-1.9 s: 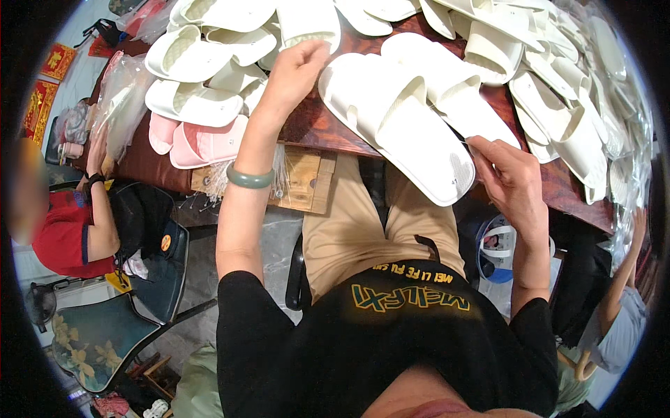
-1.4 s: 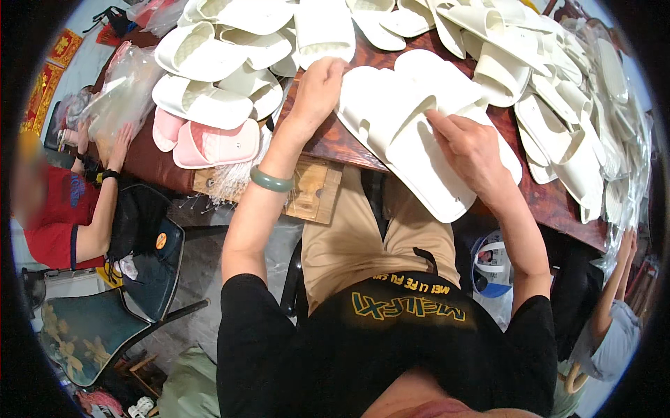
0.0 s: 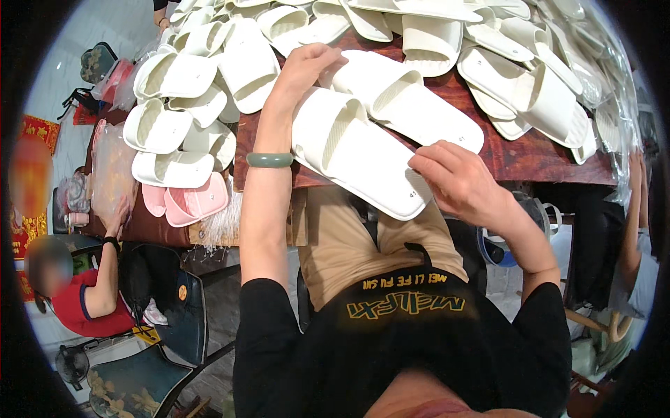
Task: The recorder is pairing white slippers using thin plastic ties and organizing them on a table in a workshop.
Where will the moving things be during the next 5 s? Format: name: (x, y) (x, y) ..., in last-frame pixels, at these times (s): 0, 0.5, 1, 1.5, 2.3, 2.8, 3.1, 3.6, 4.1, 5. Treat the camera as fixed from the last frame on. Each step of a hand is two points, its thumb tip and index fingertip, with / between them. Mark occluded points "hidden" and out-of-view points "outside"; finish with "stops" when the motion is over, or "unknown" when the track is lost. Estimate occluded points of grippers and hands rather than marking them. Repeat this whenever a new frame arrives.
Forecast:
white slipper: (406, 101) (403, 102) (399, 95) (400, 98) (397, 99) (390, 95) (391, 95) (379, 102) stops
thin plastic tie: hidden hidden hidden hidden (342, 53) (320, 52) (342, 53) (332, 46) (325, 38) (324, 48)
left hand: (339, 53)/(344, 61) (335, 52)/(343, 57) (350, 56)/(354, 66) (355, 59)/(357, 72) (344, 53)/(349, 63) (313, 51)/(319, 57) (343, 50)/(347, 58) (317, 38)/(328, 37) (308, 41)/(315, 36) (306, 50)/(312, 46)
right hand: (431, 181)/(420, 163) (407, 107)/(398, 101) (398, 104)/(392, 97) (400, 106)/(390, 102) (415, 111)/(397, 97) (404, 102)/(398, 95) (406, 104)/(399, 97) (405, 101)/(393, 91) (337, 37)/(331, 35) (334, 49)/(335, 45)

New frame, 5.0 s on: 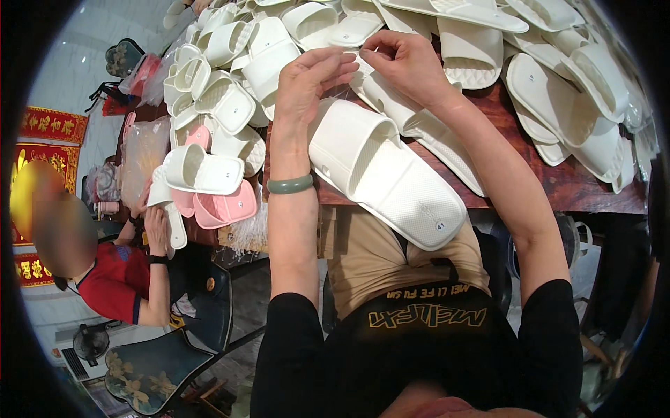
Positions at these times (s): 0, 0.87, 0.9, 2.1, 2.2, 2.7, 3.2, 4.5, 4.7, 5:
white slipper: (384, 171) (384, 171) (384, 171) (384, 171) (384, 171) (384, 171) (404, 185) (194, 126) (205, 128) (197, 129)
white slipper: (419, 123) (419, 123) (419, 123) (419, 123) (419, 123) (419, 123) (474, 136) (208, 69) (216, 83) (216, 84)
thin plastic tie: (355, 53) (357, 55) (357, 55) (355, 59) (360, 58) (323, 70) hidden hidden hidden hidden
left hand: (335, 56)/(342, 50) (342, 59)/(351, 56) (343, 60)/(351, 56) (342, 58)/(352, 60) (347, 58)/(355, 60) (305, 46)/(313, 45) (175, 83)/(189, 68) (158, 83)/(160, 84) (185, 93)/(186, 90) (238, 56)/(236, 55)
right hand: (366, 56)/(367, 50) (369, 57)/(365, 53) (370, 57)/(366, 52) (368, 58)/(367, 52) (368, 57)/(367, 51) (373, 39)/(371, 38) (396, 17)/(388, 30) (377, 63)/(384, 74) (376, 68)/(382, 76) (374, 63)/(379, 70)

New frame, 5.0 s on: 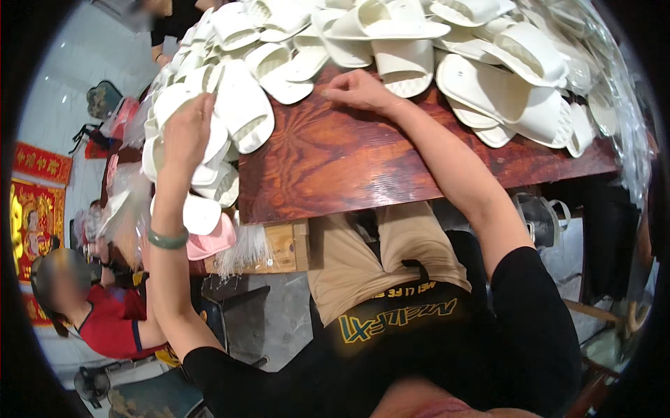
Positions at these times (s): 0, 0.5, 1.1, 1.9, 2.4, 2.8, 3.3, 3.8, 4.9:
white slipper: (523, 54) (523, 54) (523, 54) (480, 148) (346, 171) (315, 193) (315, 193) (315, 193) (330, 180)
white slipper: (471, 10) (471, 10) (471, 10) (466, 65) (333, 123) stops
thin plastic tie: hidden hidden hidden hidden hidden hidden (445, 216) (426, 167) hidden
left hand: (211, 100)/(209, 99) (376, 77)/(377, 74) (352, 86)/(355, 86) (306, 98)/(321, 98) (280, 289)/(318, 274) (389, 240)/(429, 219) (384, 256)/(409, 236) (284, 173)/(283, 164) (272, 139)/(283, 143)
right hand: (324, 94)/(330, 99) (347, 107)/(346, 97) (502, 16)/(505, 13) (517, 85)/(505, 71) (362, 143)/(358, 116) (440, 238)/(420, 229) (499, 228)/(492, 221) (446, 167)/(438, 156) (360, 150)/(356, 147)

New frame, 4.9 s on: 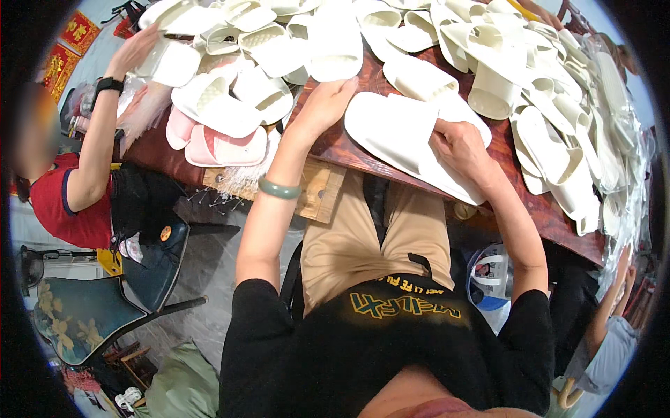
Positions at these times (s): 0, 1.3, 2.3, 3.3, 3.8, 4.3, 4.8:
thin plastic tie: hidden hidden (440, 119) (377, 53) (385, 65) (395, 40) (403, 49)
left hand: (355, 80)/(357, 90) (407, 54)/(405, 60) (404, 58)/(400, 65) (374, 48)/(369, 52) (380, 62)/(372, 66) (391, 34)/(387, 37) (394, 42)/(397, 42)
right hand: (433, 133)/(429, 129) (461, 169)/(456, 138) (463, 135)/(455, 118) (453, 112)/(447, 101) (451, 111)/(445, 101) (451, 76)/(448, 62) (412, 53)/(408, 50)

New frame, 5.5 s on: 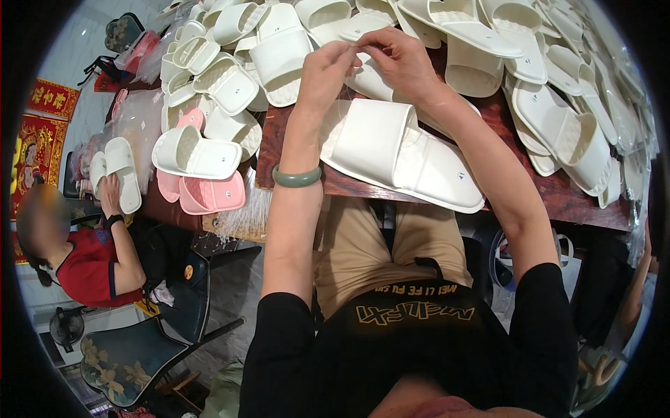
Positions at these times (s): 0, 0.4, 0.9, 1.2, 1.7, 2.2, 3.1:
thin plastic tie: (355, 48) (359, 50) (362, 53) (366, 53) (369, 56) (333, 46) hidden
left hand: (354, 49)/(361, 50) (355, 53)/(361, 53) (357, 57)/(363, 57) (359, 58)/(365, 57) (363, 58)/(367, 58) (317, 29)/(329, 25) (369, 110)/(368, 107)
right hand: (367, 48)/(361, 41) (366, 49)/(361, 36) (369, 54)/(365, 42) (371, 55)/(367, 43) (375, 55)/(372, 48) (406, 24)/(398, 28) (375, 36)/(372, 50)

